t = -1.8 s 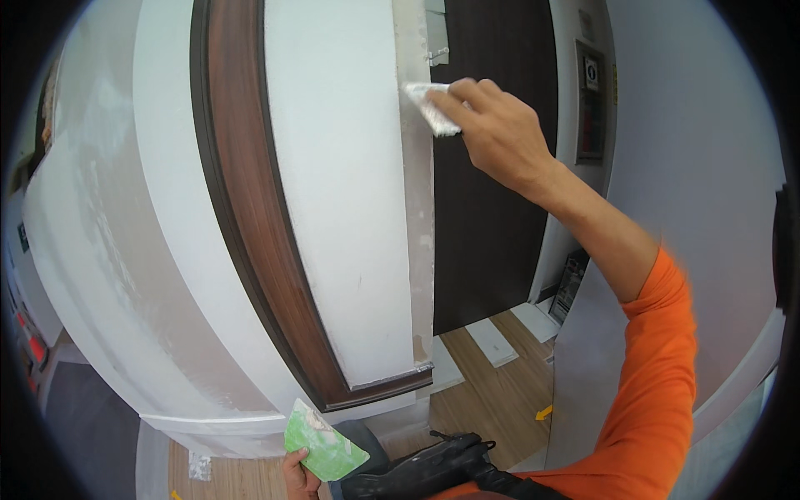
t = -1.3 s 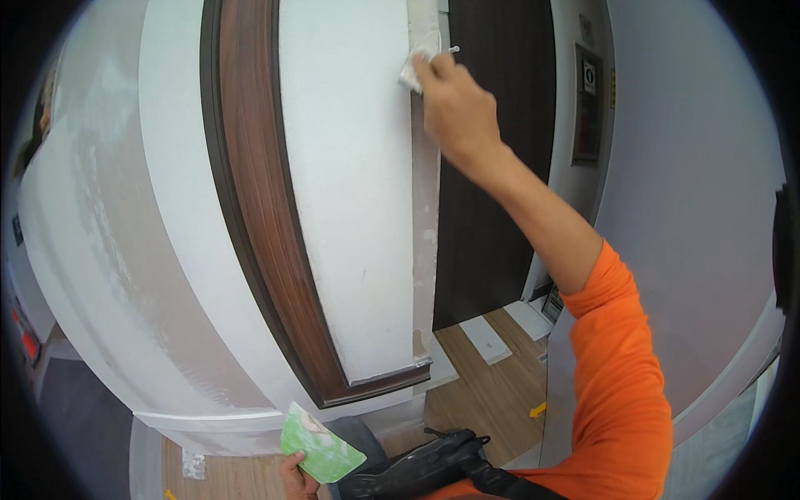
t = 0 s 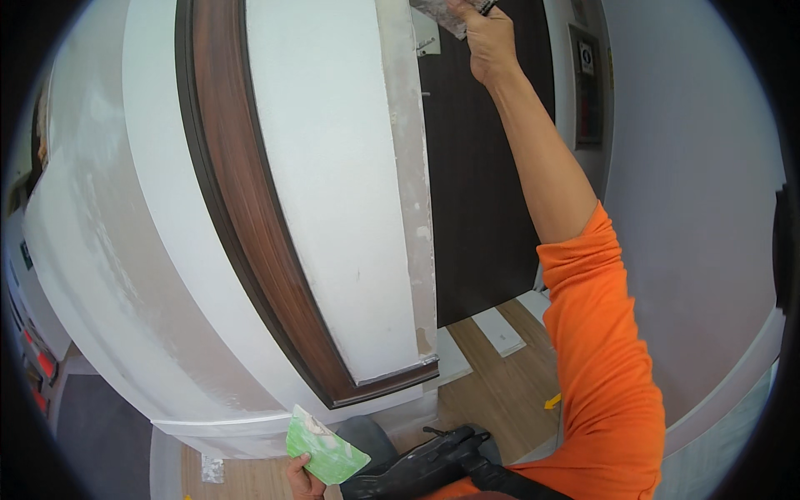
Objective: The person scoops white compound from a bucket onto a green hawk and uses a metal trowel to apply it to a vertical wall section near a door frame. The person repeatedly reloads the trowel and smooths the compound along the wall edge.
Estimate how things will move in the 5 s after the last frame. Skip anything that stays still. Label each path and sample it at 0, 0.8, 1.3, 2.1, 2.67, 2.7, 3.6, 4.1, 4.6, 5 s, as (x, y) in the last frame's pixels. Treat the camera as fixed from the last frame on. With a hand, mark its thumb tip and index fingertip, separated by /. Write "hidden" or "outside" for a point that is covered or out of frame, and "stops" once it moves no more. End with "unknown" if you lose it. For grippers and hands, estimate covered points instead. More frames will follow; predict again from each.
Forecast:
green plastic hawk: (322, 447) (323, 451) (318, 450) (322, 448) (324, 452) (324, 451) (333, 450) (340, 450) (341, 451) (346, 433)
metal trowel: (445, 12) (458, 60) (435, 113) (426, 53) (429, 54) (425, 45) (424, 172) (440, 188) (463, 102) (431, 122)
left hand: (306, 459)/(305, 432) (309, 461)/(307, 434) (305, 459)/(302, 433) (306, 458)/(303, 432) (307, 461)/(308, 434) (307, 461)/(308, 434) (317, 455)/(320, 430) (326, 454)/(329, 430) (324, 457)/(327, 431) (327, 439)/(330, 417)
right hand: (449, 0)/outside (457, 71)/(451, 64) (438, 119)/(426, 104) (449, 69)/(429, 52) (453, 74)/(423, 53) (449, 67)/(418, 45) (448, 168)/(421, 149) (457, 181)/(439, 165) (457, 116)/(455, 102) (451, 144)/(436, 123)

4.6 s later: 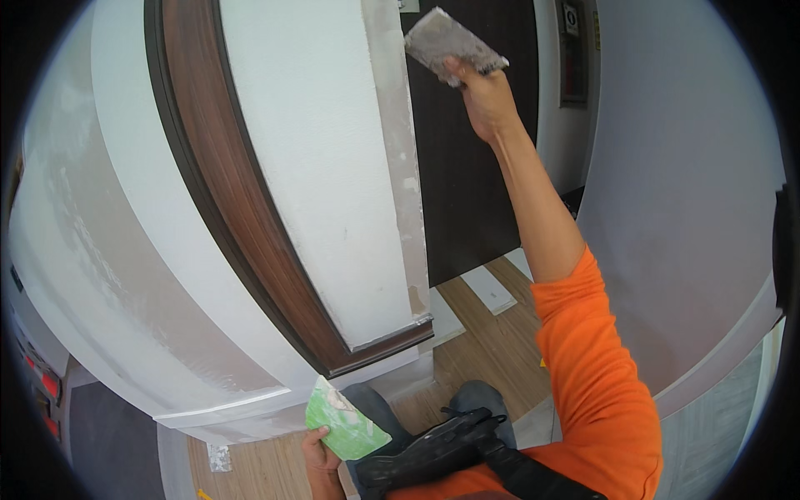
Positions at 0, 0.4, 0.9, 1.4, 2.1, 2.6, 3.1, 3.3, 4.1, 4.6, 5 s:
green plastic hawk: (342, 422) (346, 402) (345, 359) (345, 354) (358, 414) (357, 415) (351, 417) stops
metal trowel: (451, 49) (418, 67) (403, 344) (377, 372) (374, 184) (387, 193) (364, 144) (326, 182) (382, 191) (384, 127) (369, 134)
left hand: (326, 430)/(327, 402) (328, 412)/(328, 387) (337, 376)/(335, 364) (341, 376)/(339, 367) (344, 422)/(342, 406) (344, 424)/(348, 408) (341, 425)/(348, 415) stops
right hand: (446, 62)/(443, 49) (441, 90)/(424, 68) (418, 346)/(402, 330) (397, 378)/(371, 366) (373, 215)/(378, 182) (389, 209)/(390, 189) (364, 171)/(374, 143) (341, 199)/(349, 161) (381, 211)/(383, 189) (382, 146)/(379, 135) (371, 155)/(371, 141)

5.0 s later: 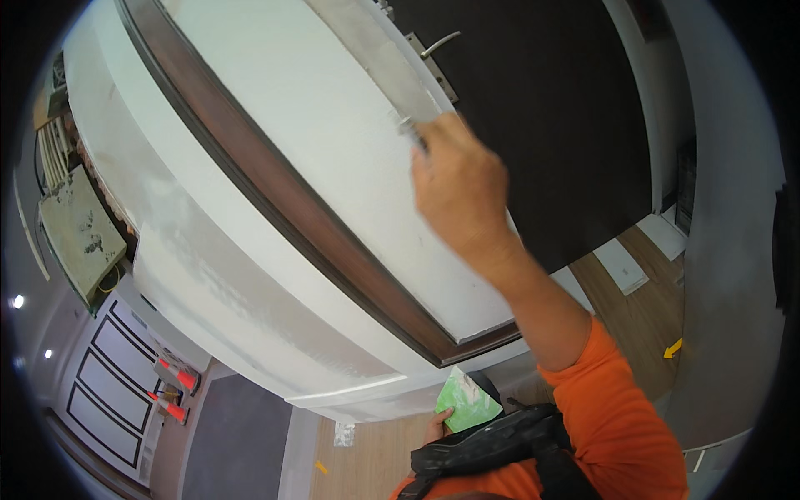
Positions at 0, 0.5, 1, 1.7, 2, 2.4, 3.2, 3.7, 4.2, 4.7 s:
metal trowel: (412, 130) (444, 94) (387, 109) (425, 102) (461, 139) (449, 106) (434, 100) (445, 86) (421, 90) (497, 194)
right hand: (420, 149)/(419, 135) (456, 111)/(455, 94) (401, 129)/(400, 99) (459, 108)/(415, 98) (475, 153)/(450, 143) (455, 133)/(434, 114) (443, 121)/(427, 113) (448, 103)/(437, 96) (436, 97)/(424, 94) (503, 211)/(482, 199)

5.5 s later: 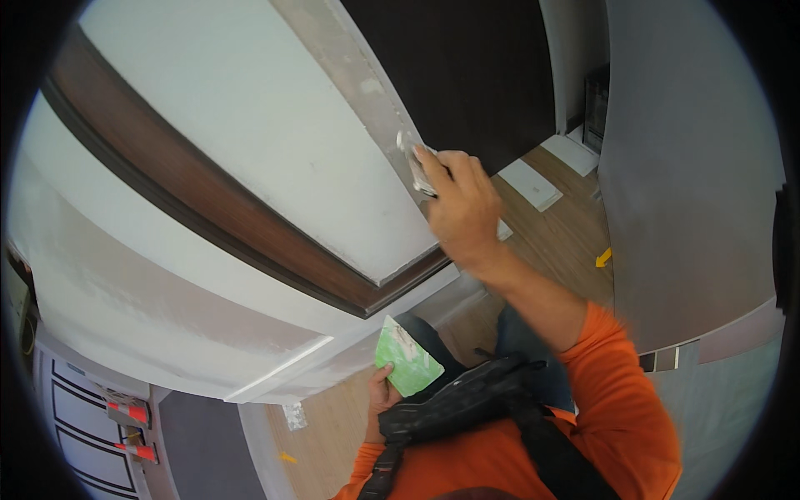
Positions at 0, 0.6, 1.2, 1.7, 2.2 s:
metal trowel: (416, 166) (396, 158) (353, 141) (401, 114) (425, 165)
right hand: (432, 180)/(418, 152) (402, 190)/(399, 150) (363, 166)/(361, 133) (419, 129)/(399, 113) (430, 176)/(406, 160)

